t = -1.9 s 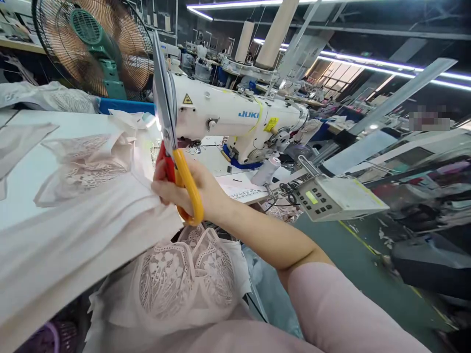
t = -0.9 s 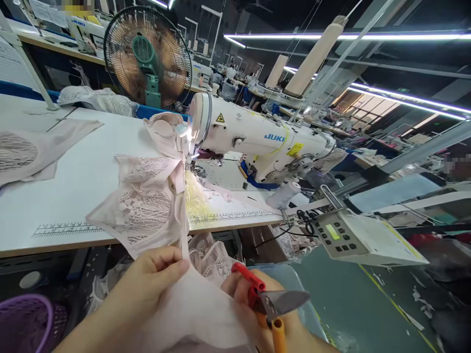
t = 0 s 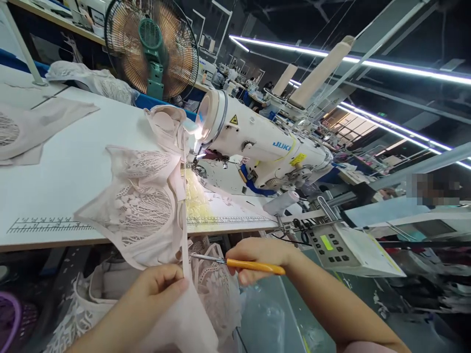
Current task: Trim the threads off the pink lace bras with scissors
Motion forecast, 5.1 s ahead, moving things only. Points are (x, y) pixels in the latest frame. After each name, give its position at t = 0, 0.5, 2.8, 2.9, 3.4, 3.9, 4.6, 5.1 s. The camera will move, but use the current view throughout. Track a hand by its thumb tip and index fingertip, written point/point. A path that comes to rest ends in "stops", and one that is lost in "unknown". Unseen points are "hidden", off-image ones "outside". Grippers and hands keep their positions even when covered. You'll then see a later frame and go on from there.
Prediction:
scissors with red and yellow handles: (231, 263) (216, 259) (246, 282) (247, 281) (263, 284) (245, 284) (240, 281) (231, 292)
pink lace bra: (188, 319) (178, 330) (217, 303) (210, 303) (228, 307) (236, 305) (227, 300) (228, 304)
left hand: (196, 282)/(185, 300) (188, 281)/(175, 299) unknown
right hand: (238, 291)/(237, 279) (219, 291)/(232, 258) (232, 284)/(231, 276) (232, 285)/(231, 278) (244, 286)/(245, 287) (236, 286)/(252, 288) (229, 291)/(246, 285) (241, 308)/(243, 304)

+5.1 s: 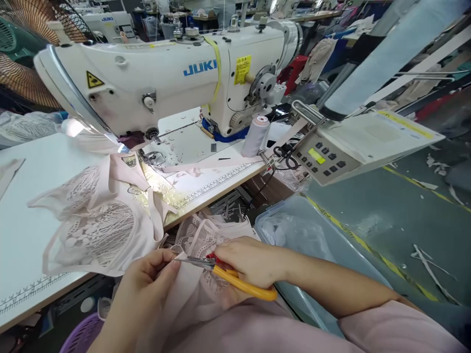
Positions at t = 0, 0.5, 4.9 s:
scissors with red and yellow handles: (217, 267) (218, 266) (189, 335)
pink lace bra: (99, 221) (99, 221) (146, 335)
left hand: (184, 259)/(181, 267) (180, 258)/(175, 269) (112, 311)/(129, 287)
right hand: (233, 276)/(231, 273) (218, 291)/(231, 274) outside/(186, 343)

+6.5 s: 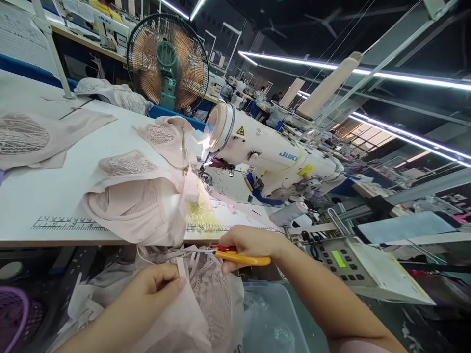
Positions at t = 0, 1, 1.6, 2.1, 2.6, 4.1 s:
scissors with red and yellow handles: (222, 253) (241, 294) (249, 289) (241, 289) (237, 289) (240, 283)
pink lace bra: (191, 309) (200, 319) (219, 306) (219, 316) (218, 312) (224, 313)
left hand: (194, 280)/(186, 302) (185, 278)/(179, 275) unknown
right hand: (220, 280)/(237, 259) (220, 296)/(227, 296) (234, 290)/(238, 282) (231, 294)/(237, 287) (225, 300)/(233, 291) (231, 301)/(246, 297)

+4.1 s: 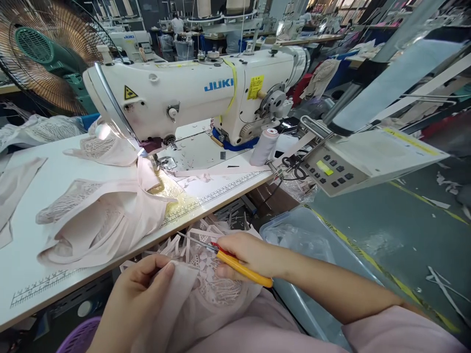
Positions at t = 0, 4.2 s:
scissors with red and yellow handles: (221, 254) (230, 308)
pink lace bra: (99, 221) (157, 338)
left hand: (178, 261)/(174, 274) outside/(106, 320)
right hand: (214, 276)/(230, 263) outside/(223, 330)

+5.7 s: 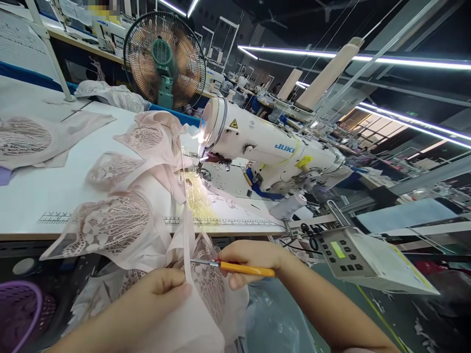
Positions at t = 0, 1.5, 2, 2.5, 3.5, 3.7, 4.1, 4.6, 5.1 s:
scissors with red and yellow handles: (222, 265) (236, 275) (265, 275) (250, 271) (239, 267) (241, 270) (229, 268) (239, 266) (231, 284)
pink lace bra: (195, 314) (195, 306) (230, 294) (229, 292) (215, 289) (208, 290) (204, 292) (221, 308) (215, 303)
left hand: (197, 285)/(179, 307) (182, 263)/(157, 225) unknown
right hand: (227, 292)/(235, 278) (212, 281)/(218, 272) (245, 282)/(251, 280) (239, 279)/(258, 281) (227, 276)/(237, 270) (224, 284)/(235, 266) (219, 281)/(233, 276) (231, 289)/(231, 280) (233, 333)/(242, 305)

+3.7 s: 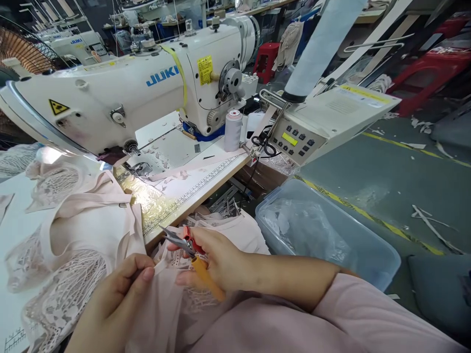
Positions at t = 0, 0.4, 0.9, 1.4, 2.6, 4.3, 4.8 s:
scissors with red and yellow handles: (194, 255) (183, 262) (186, 256) (203, 264) (205, 253) (192, 258) (329, 149)
pink lace bra: (171, 299) (168, 304) (178, 314) (182, 304) (177, 302) outside (169, 315)
left hand: (150, 266)/(150, 275) (148, 271)/(149, 270) (164, 274)/(163, 280) (163, 269)/(164, 282) (156, 269)/(160, 283) unknown
right hand: (176, 287)/(184, 258) (177, 283)/(188, 267) (172, 297)/(189, 271) (212, 311)/(221, 272) (204, 278)/(222, 256) (122, 316)/(173, 294) (279, 170)/(293, 170)

